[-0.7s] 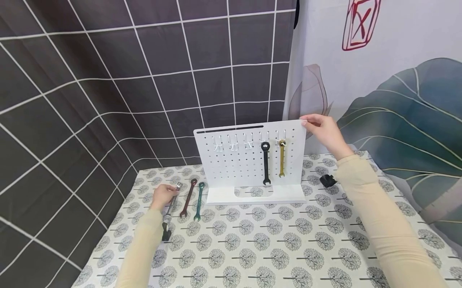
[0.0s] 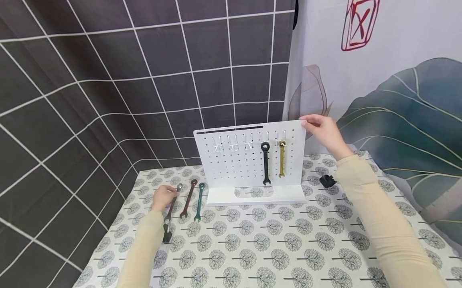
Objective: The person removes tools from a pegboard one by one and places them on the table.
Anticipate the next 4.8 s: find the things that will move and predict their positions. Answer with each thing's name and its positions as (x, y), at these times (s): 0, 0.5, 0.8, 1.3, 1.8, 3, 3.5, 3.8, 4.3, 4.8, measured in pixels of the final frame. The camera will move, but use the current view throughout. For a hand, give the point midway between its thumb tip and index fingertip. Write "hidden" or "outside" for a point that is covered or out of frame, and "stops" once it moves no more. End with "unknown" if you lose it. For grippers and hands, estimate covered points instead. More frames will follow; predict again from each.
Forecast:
left hand: (178, 194) (179, 190) (183, 187) (195, 181) (206, 177) (232, 169) (241, 168) (245, 167) (255, 163) (264, 161)

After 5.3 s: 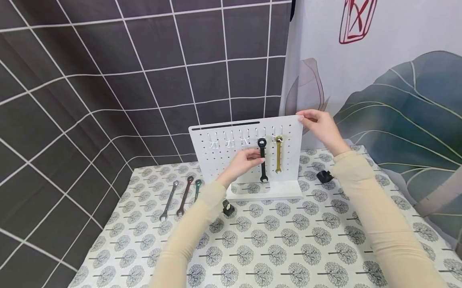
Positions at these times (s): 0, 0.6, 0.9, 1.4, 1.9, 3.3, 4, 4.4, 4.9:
black wrench: (263, 160) (263, 161) (263, 160) (262, 160) (263, 159) (258, 160) (237, 156) (221, 152) (199, 148)
left hand: (267, 156) (268, 155) (267, 155) (267, 154) (267, 154) (263, 155) (241, 150) (224, 146) (202, 139)

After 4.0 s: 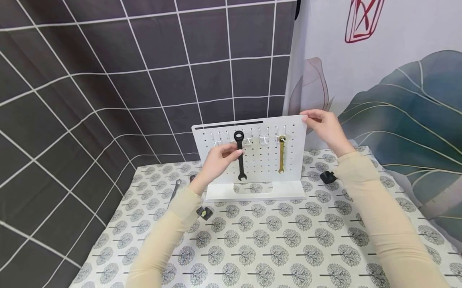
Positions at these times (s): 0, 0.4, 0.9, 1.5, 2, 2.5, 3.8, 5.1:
black wrench: (240, 156) (224, 151) (202, 147) (181, 149) (162, 151) (151, 157) (154, 183) (163, 193)
left hand: (244, 150) (227, 145) (205, 138) (183, 137) (164, 139) (153, 143) (157, 168) (167, 181)

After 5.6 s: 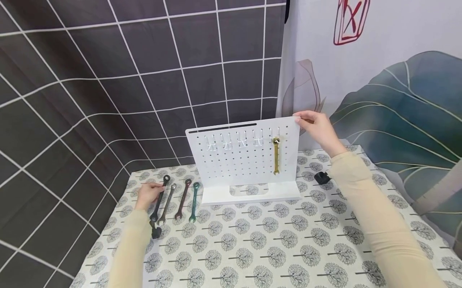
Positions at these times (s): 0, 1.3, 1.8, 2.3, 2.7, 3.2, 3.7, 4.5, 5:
left hand: (164, 188) (163, 193) (162, 194) (162, 193) (160, 191) (164, 179) (172, 173) (190, 166) (204, 164)

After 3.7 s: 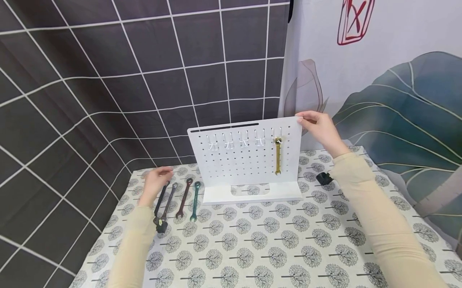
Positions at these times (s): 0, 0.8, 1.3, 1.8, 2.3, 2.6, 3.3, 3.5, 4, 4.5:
left hand: (174, 172) (192, 165) (205, 163) (222, 162) (237, 160) (244, 159) (257, 159) (260, 159) (269, 155) (278, 154)

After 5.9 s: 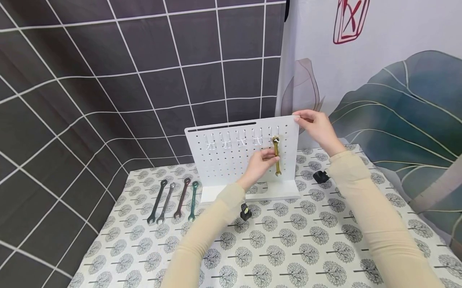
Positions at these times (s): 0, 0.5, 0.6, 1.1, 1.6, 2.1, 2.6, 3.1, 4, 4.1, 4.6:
gold wrench: (277, 156) (276, 156) (275, 156) (275, 156) (278, 156) (280, 160) (279, 161) (275, 163) (250, 159) (247, 158) (225, 150)
left hand: (282, 156) (282, 154) (282, 154) (281, 153) (284, 156) (286, 158) (287, 159) (281, 161) (256, 157) (253, 156) (230, 147)

